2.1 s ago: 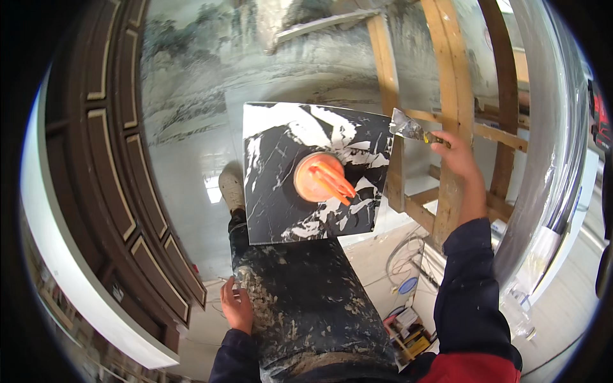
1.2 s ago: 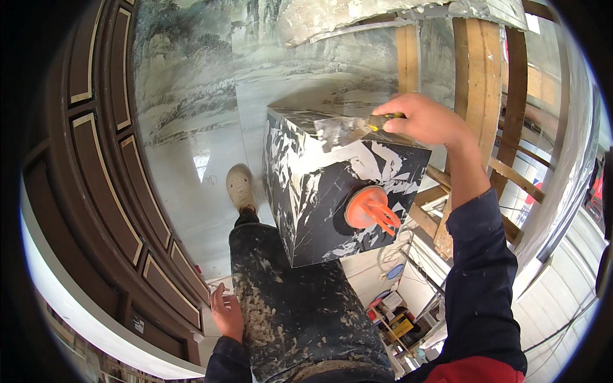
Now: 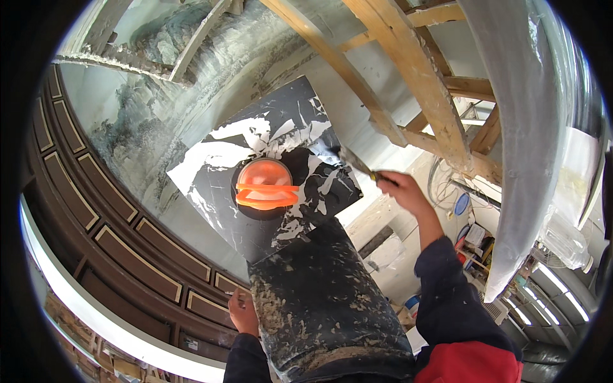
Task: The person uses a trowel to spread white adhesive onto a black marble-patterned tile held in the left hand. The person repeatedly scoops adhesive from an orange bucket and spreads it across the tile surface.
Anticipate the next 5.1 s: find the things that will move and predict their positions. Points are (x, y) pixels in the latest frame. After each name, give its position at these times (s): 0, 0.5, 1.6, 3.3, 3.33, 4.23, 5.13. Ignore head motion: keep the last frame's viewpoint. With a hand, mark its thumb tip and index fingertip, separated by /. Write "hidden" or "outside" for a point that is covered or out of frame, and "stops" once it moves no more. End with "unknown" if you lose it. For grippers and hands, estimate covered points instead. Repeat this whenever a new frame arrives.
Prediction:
putty knife with black and yellow handle: (360, 167) (334, 60) (287, 81) (155, 124) (162, 115) (306, 120) (297, 152)
cigarette: (233, 294) (233, 302) (240, 299) (256, 295) (258, 295) (470, 292) (436, 331)
left hand: (248, 299)/(237, 289) (243, 307)/(233, 298) (242, 305)/(234, 295) (237, 303)/(228, 294) (233, 301)/(224, 292) (201, 374)/(190, 368) (221, 178)/(201, 173)
right hand: (378, 184)/(374, 175) (354, 74)/(350, 70) (307, 81)/(312, 68) (165, 120)/(161, 111) (174, 117)/(172, 107) (297, 160)/(312, 151) (286, 191)/(297, 169)

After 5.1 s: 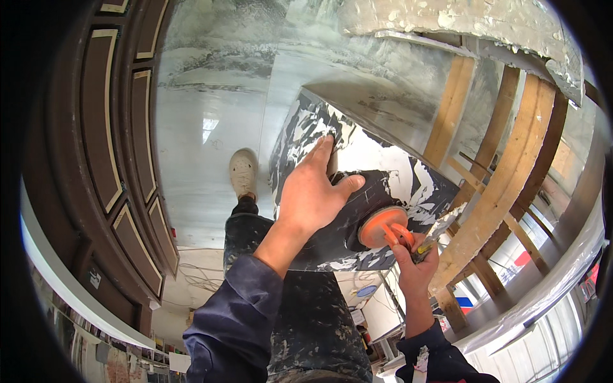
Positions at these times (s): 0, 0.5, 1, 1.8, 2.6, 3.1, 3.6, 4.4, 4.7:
putty knife with black and yellow handle: (432, 236) (426, 236) (464, 228) (453, 190) (457, 183) (458, 180) (431, 248) (381, 260) (407, 230)
left hand: (356, 180)/(321, 137) (354, 179)/(321, 142) (342, 170)/(323, 145) (326, 162)/(305, 142) (347, 144)/(314, 121) (354, 146)/(316, 120) (375, 220)/(381, 171) (398, 238)/(390, 243) (400, 238)/(391, 244)
right hand: (395, 247)/(410, 238) (392, 245)/(407, 242) (437, 222)/(439, 219) (432, 190)/(430, 196) (434, 184)/(432, 190) (437, 183)/(433, 185) (418, 250)/(418, 254) (379, 276)/(377, 270) (405, 246)/(400, 238)

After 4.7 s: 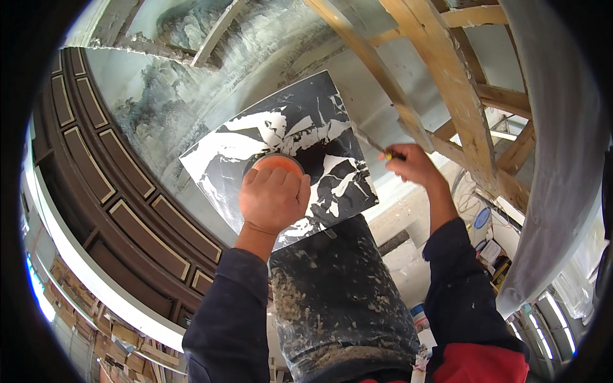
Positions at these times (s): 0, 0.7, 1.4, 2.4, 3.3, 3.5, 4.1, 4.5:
putty knife with black and yellow handle: (377, 147) (371, 60) (359, 55) (227, 87) (191, 114) (222, 102) (314, 42) (394, 127)
left hand: (305, 176)/(292, 190) (307, 178)/(298, 188) (315, 177)/(301, 192) (330, 183)/(322, 187) (302, 257)/(294, 242) (308, 268)/(301, 259) (287, 240)/(271, 237) (279, 230)/(268, 228)
right hand: (388, 166)/(380, 160) (396, 57)/(380, 50) (389, 39)/(372, 45) (252, 66)/(231, 67) (215, 100)/(195, 94) (244, 88)/(222, 83) (305, 69)/(319, 58) (374, 129)/(389, 125)

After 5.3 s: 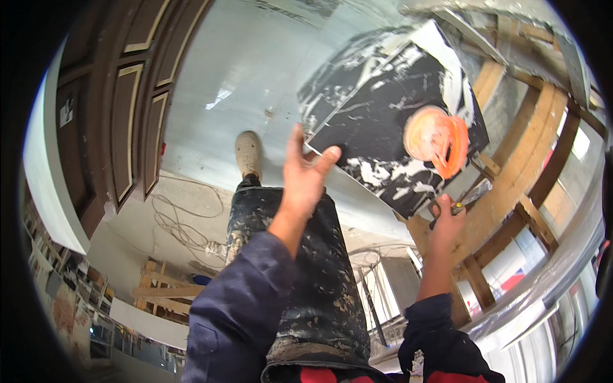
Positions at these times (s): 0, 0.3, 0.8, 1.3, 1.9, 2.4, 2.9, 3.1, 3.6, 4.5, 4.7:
putty knife with black and yellow handle: (465, 201) (405, 236) (402, 229) (314, 162) (401, 238) (385, 203) (315, 156) (336, 191) (438, 89) (336, 183) (370, 180)
left hand: (334, 149)/(296, 126) (274, 185)/(246, 159) (256, 255)/(250, 227) (245, 253)/(235, 228) (247, 248)/(238, 225) (255, 256)/(245, 238) (249, 252)/(240, 235) (247, 251)/(238, 233) (240, 246)/(232, 229) stops
right hand: (446, 195)/(449, 202) (396, 244)/(405, 245) (398, 239)/(407, 235) (316, 184)/(330, 178) (395, 249)/(401, 245) (379, 215)/(385, 211) (307, 180)/(315, 171) (314, 205)/(316, 198) (439, 113)/(440, 121) (338, 216)/(340, 204) (358, 202)/(359, 194)

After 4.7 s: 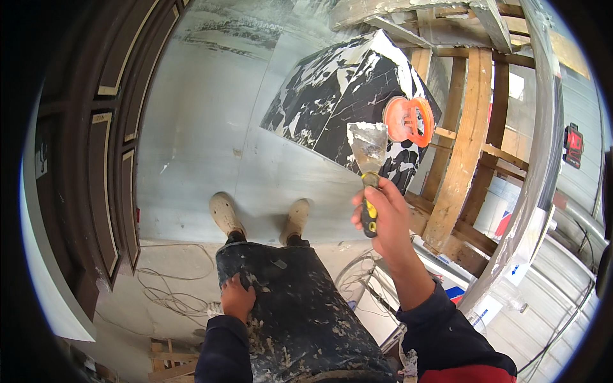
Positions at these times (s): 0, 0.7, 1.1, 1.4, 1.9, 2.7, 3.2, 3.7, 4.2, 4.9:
putty knife with black and yellow handle: (369, 167) (387, 50) (439, 124) (410, 226) (385, 225) (426, 138) (384, 221) (372, 218) (380, 200) (478, 255)
left hand: (251, 288)/(237, 274) (247, 288)/(233, 275) (242, 286)/(228, 273) (232, 288)/(221, 272) (250, 279)/(238, 262) (256, 308)/(242, 294) (253, 307)/(239, 291) (246, 306)/(233, 289) (252, 308)/(238, 292) (238, 290)/(228, 275)
right hand: (366, 188)/(362, 183) (384, 41)/(382, 43) (428, 139)/(428, 137) (406, 234)/(401, 228) (387, 239)/(379, 230) (428, 148)/(415, 142) (384, 234)/(378, 223) (371, 235)/(367, 222) (379, 214)/(376, 202) (471, 277)/(471, 260)

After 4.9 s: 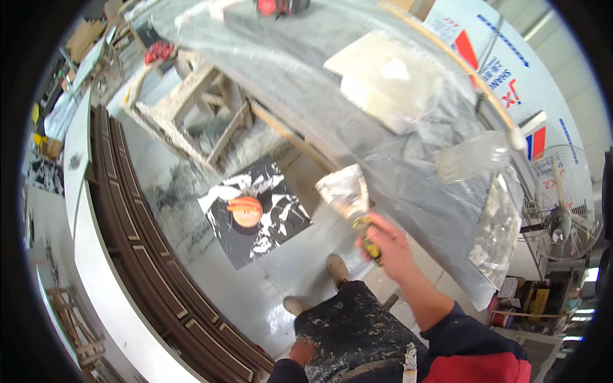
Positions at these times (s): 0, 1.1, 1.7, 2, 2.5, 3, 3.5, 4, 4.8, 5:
putty knife with black and yellow handle: (353, 209) (423, 107) (330, 251) (316, 238) (256, 260) (315, 244) (325, 222) (317, 225) (334, 230) (329, 231)
left hand: (315, 346)/(308, 342) (283, 363)/(282, 361) (277, 329)/(268, 323) (261, 295)/(247, 287) (259, 279)/(248, 274) (255, 294)/(247, 289) (272, 289)/(266, 282) unknown
right hand: (366, 232)/(359, 216) (432, 132)/(426, 119) (335, 266)/(341, 261) (325, 248)/(328, 243) (267, 267)/(267, 259) (321, 258)/(320, 251) (334, 231)/(334, 222) (327, 232)/(325, 224) (342, 237)/(336, 234) (339, 237)/(332, 234)

